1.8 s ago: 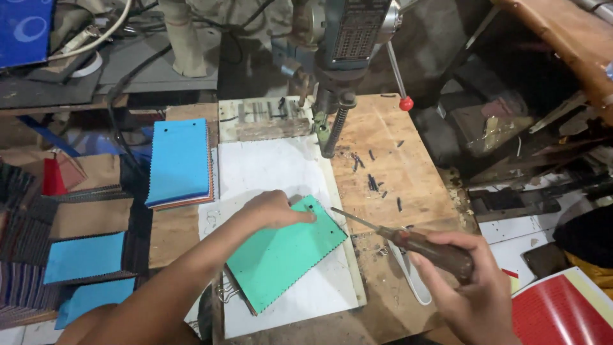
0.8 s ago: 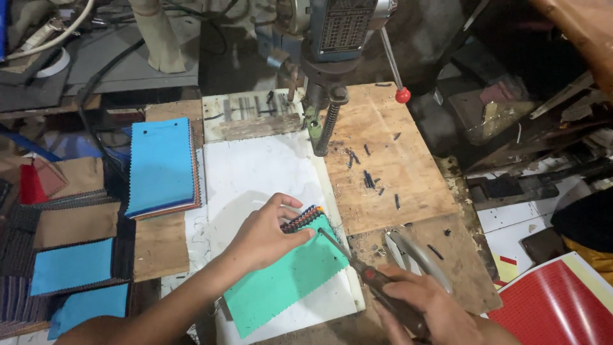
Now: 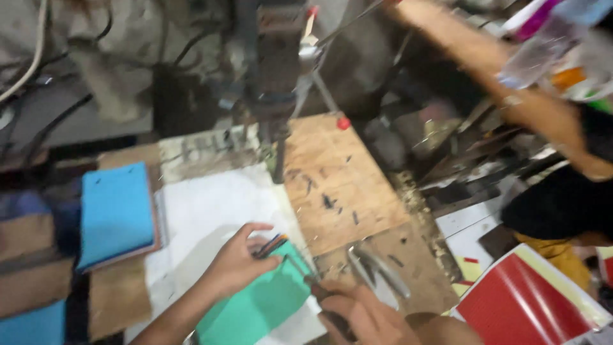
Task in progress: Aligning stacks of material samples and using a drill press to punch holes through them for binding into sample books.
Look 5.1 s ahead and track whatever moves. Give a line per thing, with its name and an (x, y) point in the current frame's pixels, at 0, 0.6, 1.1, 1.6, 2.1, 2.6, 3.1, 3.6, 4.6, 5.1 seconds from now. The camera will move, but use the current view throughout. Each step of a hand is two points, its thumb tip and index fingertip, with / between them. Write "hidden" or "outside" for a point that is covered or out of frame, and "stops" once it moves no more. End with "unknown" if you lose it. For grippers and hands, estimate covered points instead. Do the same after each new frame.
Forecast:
brown-handled screwdriver: (324, 297) (304, 283) (343, 300) (359, 297) stops
punched swatch stack with green and blue faces: (259, 305) (267, 290) (254, 296) (252, 305) (246, 298) (229, 260) (241, 272) (241, 272) (241, 272) (228, 286)
black binder clip: hidden hidden (190, 338) (188, 344) (187, 339) (210, 339) (233, 339) (233, 339) outside hidden
left hand: (280, 259)/(274, 233) (280, 259)/(275, 236) (277, 251)/(269, 228) (277, 259)/(272, 228) (242, 309)/(224, 286) (205, 320)/(195, 282) (254, 326)/(247, 297) (232, 326)/(236, 298) (282, 261)/(270, 225) (219, 294)/(224, 283)
right hand: (322, 314)/(322, 298) (310, 308)/(298, 300) (350, 313)/(367, 295) (302, 252)/(307, 223) (283, 254)/(279, 233) (274, 228)/(271, 210) (301, 233)/(294, 217) (286, 307)/(291, 275) outside (289, 277)/(305, 283)

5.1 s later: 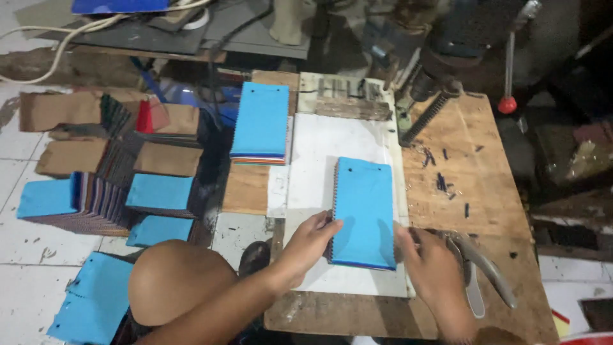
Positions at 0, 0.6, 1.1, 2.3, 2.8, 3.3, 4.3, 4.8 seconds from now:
punched swatch stack with green and blue faces: (364, 213) (351, 222) (355, 230) (253, 106) (255, 106) (255, 108) (265, 109) (265, 109)
left hand: (340, 219)/(336, 213) (343, 212)/(342, 216) (343, 228)/(336, 221) (242, 108)/(236, 109) (237, 115)/(227, 109) (234, 137)/(227, 125) (149, 225)/(146, 225) (158, 203)/(148, 195)
right hand: (401, 233)/(406, 246) (369, 221)/(389, 228) (377, 243)/(396, 242) (254, 110)/(281, 110) (257, 117)/(282, 113) (265, 133)/(288, 116) (179, 193)/(181, 184) (190, 162)/(203, 161)

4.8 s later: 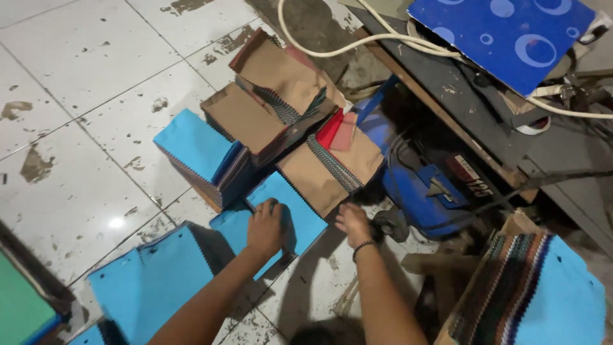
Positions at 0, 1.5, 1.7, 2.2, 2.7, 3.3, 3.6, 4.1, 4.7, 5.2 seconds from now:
tan-topped swatch stack: (312, 179) (412, 248) outside outside outside outside outside outside outside outside
left hand: (284, 226)/(280, 208) (344, 245)/(353, 229) outside outside outside outside outside outside outside (264, 280)/(256, 253)
right hand: (340, 205)/(345, 206) (495, 279)/(498, 260) outside outside outside outside outside outside outside (350, 284)/(345, 263)

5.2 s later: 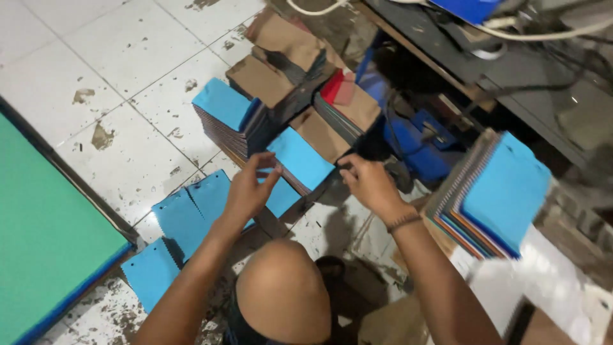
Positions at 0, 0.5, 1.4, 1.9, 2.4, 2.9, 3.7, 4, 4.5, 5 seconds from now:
blue-topped unpunched swatch stack: (301, 158) (305, 161) (318, 170) (381, 206) (547, 328) outside outside outside outside outside
left hand: (282, 174)/(275, 158) (281, 145)/(272, 139) (313, 159)/(311, 150) (402, 208)/(402, 180) outside/(536, 319) outside outside outside outside outside
right hand: (346, 177)/(343, 164) (328, 158)/(327, 154) (332, 156)/(331, 138) (415, 210)/(419, 197) outside outside outside outside outside outside

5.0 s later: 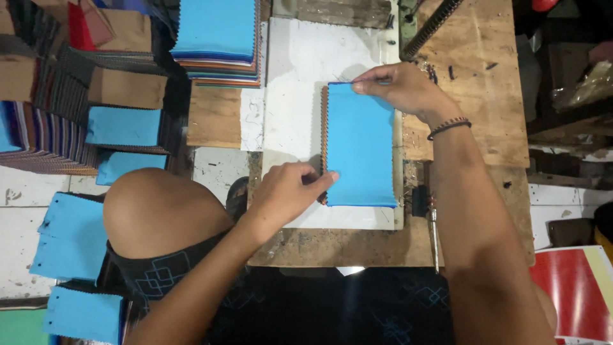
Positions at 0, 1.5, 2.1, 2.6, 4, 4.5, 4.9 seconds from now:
blue-topped unpunched swatch stack: (360, 145) (351, 149) (355, 142) (373, 148) (366, 144) stops
left hand: (337, 175)/(313, 189) (327, 181)/(310, 144) (349, 95)/(318, 82) (345, 128)/(335, 106) (331, 201)/(332, 196) (331, 199)/(333, 195) (328, 195)/(329, 192)
right hand: (353, 87)/(356, 87) (341, 94)/(343, 86) (396, 89)/(397, 83) (443, 144)/(423, 118) (395, 205)/(394, 195) (395, 205)/(396, 198) (395, 203)/(395, 201)

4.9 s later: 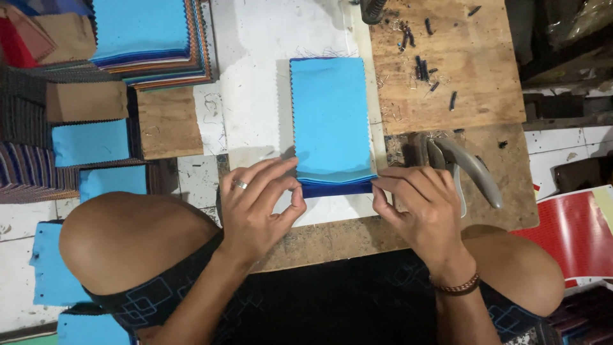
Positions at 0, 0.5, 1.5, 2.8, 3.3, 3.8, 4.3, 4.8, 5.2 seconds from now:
left hand: (298, 189)/(299, 186) (301, 207)/(307, 194) (312, 154)/(286, 117) (314, 220)/(301, 207) (311, 214)/(307, 196) (309, 210)/(309, 191) (313, 212)/(311, 189) (293, 211)/(286, 185) (286, 208)/(290, 194)
right hand: (375, 185)/(375, 184) (371, 200)/(368, 186) (396, 172)/(393, 137) (342, 201)/(339, 176) (342, 191)/(338, 177) (339, 199)/(337, 176) (337, 182)/(335, 164) (321, 178)/(327, 154) (324, 195)/(330, 172)

